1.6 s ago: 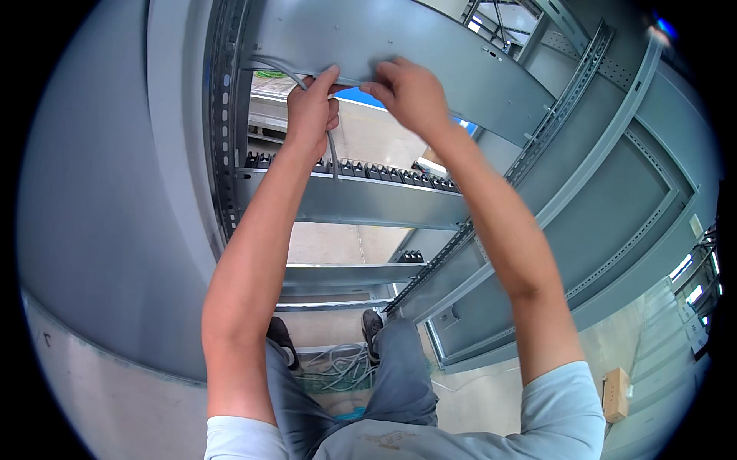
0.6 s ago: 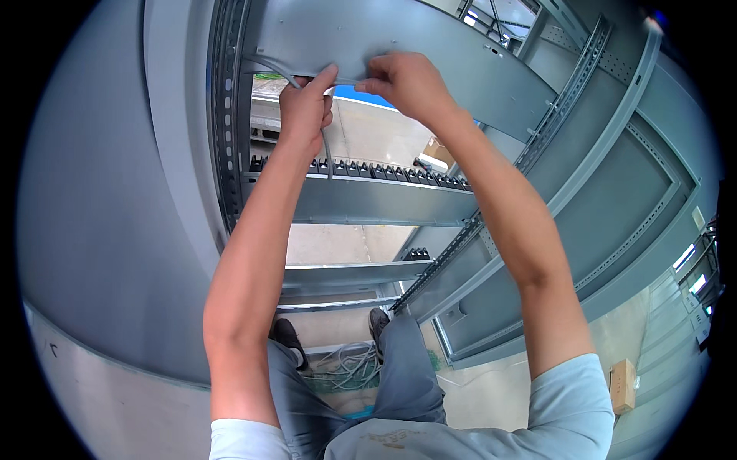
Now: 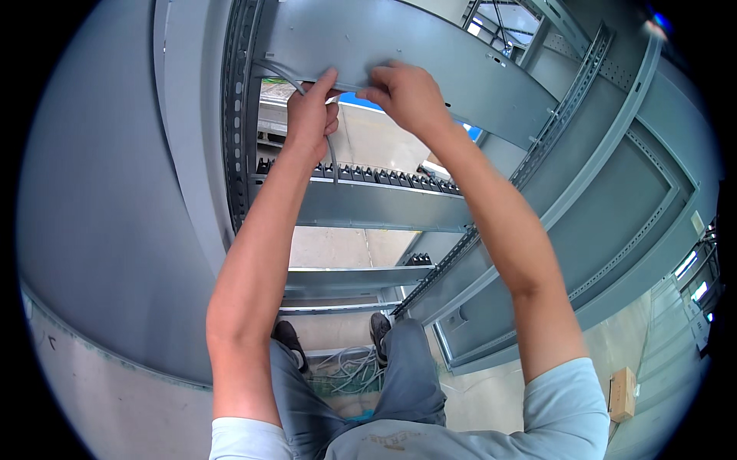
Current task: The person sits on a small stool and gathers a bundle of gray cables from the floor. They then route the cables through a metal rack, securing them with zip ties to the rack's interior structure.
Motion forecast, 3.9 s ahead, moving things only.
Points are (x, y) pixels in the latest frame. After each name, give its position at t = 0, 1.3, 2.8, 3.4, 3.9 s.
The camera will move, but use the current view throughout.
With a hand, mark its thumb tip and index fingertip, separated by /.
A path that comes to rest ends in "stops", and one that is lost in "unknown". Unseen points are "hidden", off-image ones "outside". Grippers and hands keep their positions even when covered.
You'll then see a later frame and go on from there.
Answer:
gray flexible cable-like strip: (318, 113) (305, 112) stops
left hand: (331, 72)/(331, 87) (329, 79)/(315, 83) (311, 69)/(317, 83) stops
right hand: (362, 94)/(383, 91) (353, 91)/(379, 91) (343, 90)/(365, 88) (340, 85)/(361, 83) (336, 91)/(363, 88)

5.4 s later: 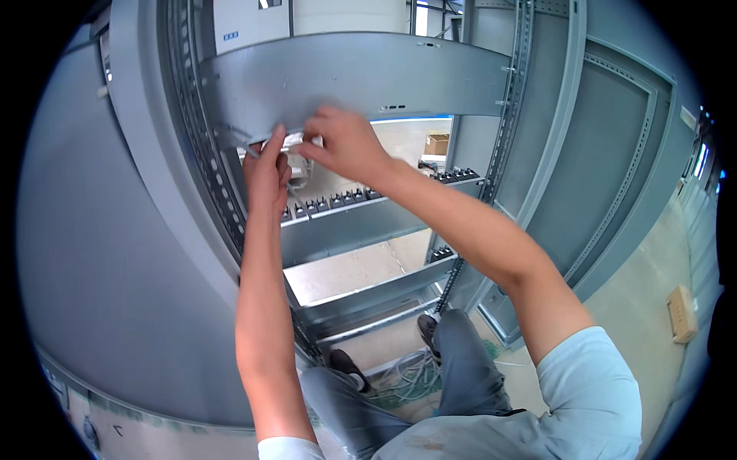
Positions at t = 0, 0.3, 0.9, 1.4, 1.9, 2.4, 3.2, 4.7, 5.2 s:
gray flexible cable-like strip: (267, 167) (269, 167) (329, 149) (383, 143) (367, 153) (349, 144) (276, 46) (303, 36) (286, 42)
left hand: (280, 129)/(277, 139) (284, 133)/(272, 141) (354, 122)/(347, 126) (400, 117)/(394, 122) (385, 129)/(392, 143) (333, 101)/(330, 119) (218, 54)/(211, 56) (272, 45)/(283, 32) (241, 61)/(258, 35)
right hand: (300, 148)/(318, 138) (392, 123)/(387, 136) (410, 115)/(397, 122) (413, 114)/(398, 118) (408, 176)/(397, 171) (415, 168)/(401, 172) (341, 38)/(336, 32) (352, 40)/(350, 32) (343, 41)/(344, 34)

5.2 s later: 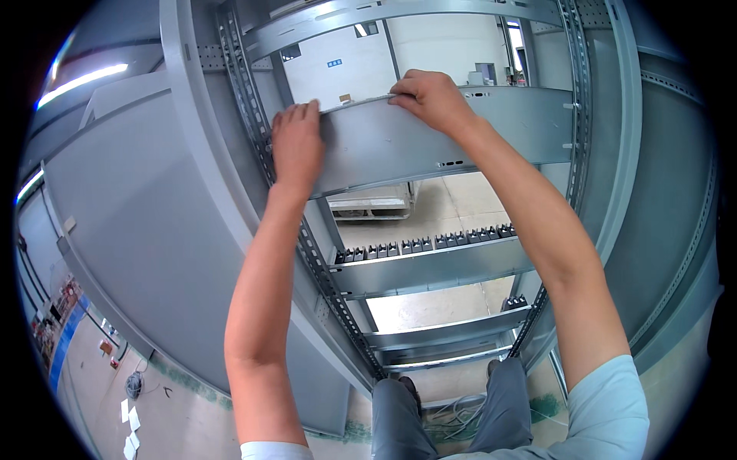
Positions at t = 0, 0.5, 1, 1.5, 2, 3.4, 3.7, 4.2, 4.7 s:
gray flexible cable-like strip: (343, 106) (356, 102) (353, 101) (363, 101) (368, 101) (370, 95) (368, 95) (361, 95) (358, 97)
left hand: (307, 124)/(319, 101) (345, 109)/(361, 94) (311, 120)/(331, 97) (362, 110)/(366, 92) (393, 101)/(394, 91) (404, 94)/(396, 92) (406, 94)/(393, 91) stops
right hand: (395, 100)/(396, 92) (403, 97)/(401, 89) (413, 95)/(412, 87) (412, 97)/(410, 88) (421, 94)/(419, 88) (416, 90)/(418, 85) stops

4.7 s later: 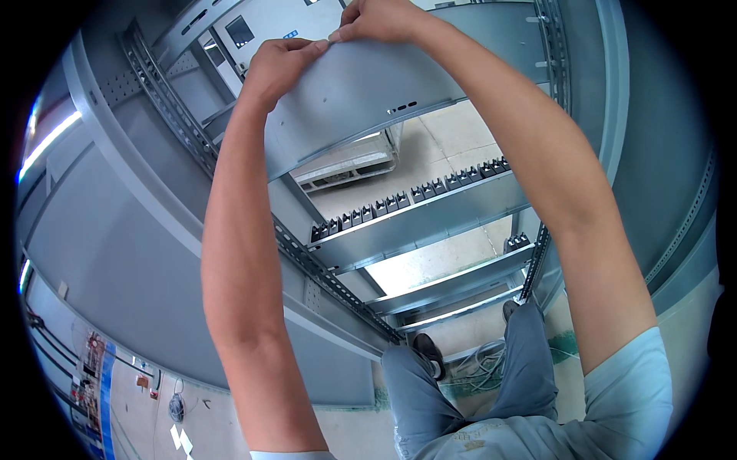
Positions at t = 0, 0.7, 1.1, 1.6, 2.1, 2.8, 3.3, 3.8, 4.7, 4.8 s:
gray flexible cable-like strip: (284, 64) (303, 52) (303, 50) (276, 71) (282, 77) (276, 81) (274, 78) (273, 81) (253, 75) (254, 75)
left hand: (327, 45)/(319, 48) (334, 15)/(318, 37) (341, 12)/(319, 33) (313, 58)/(307, 53) (315, 59)/(308, 58) (308, 59)/(299, 62) (301, 61)/(294, 65) (299, 62)/(290, 61) (293, 61)/(281, 68) (295, 63)/(281, 68)
right hand: (339, 39)/(348, 29) (383, 7)/(405, 16) (383, 7)/(404, 8) (384, 4)/(405, 8) (384, 3)/(406, 7) (379, 4)/(400, 8) (378, 3)/(393, 8) stops

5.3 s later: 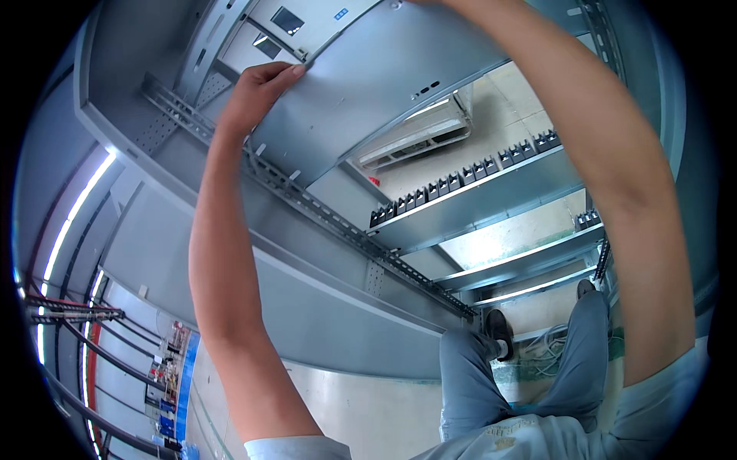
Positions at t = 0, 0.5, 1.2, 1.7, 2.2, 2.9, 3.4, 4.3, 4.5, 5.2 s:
left hand: (303, 68)/(301, 72) (295, 75)/(290, 79) (295, 79)/(289, 81) (288, 85)/(279, 80) (288, 79)/(280, 73) (285, 89)/(278, 86) (288, 85)/(278, 86) (284, 91)/(276, 91) (282, 90)/(275, 92) (274, 98)/(272, 99)

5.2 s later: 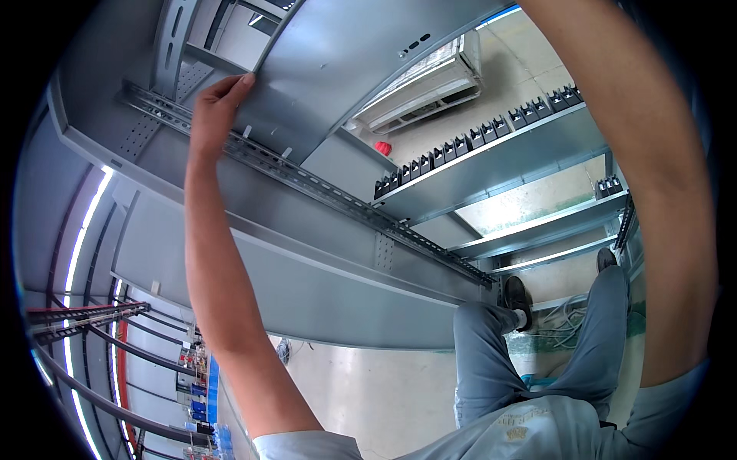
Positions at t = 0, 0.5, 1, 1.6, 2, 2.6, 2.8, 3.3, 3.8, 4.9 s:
gray flexible cable-like strip: (248, 83) (254, 62) (268, 47) (282, 37) (256, 79) stops
left hand: (252, 75)/(253, 76) (256, 57)/(258, 61) (271, 41)/(270, 49) (281, 35)/(277, 52) (259, 87)/(254, 79) (260, 89)/(255, 81) (256, 89)/(252, 82) (251, 91)/(249, 82) (253, 90)/(251, 83) (247, 96)/(249, 81)
right hand: outside outside outside outside (294, 16)/outside (258, 44)/(272, 18) (255, 75)/(265, 56) (262, 70)/(274, 49) (257, 82)/(276, 56) (251, 90)/(270, 62)

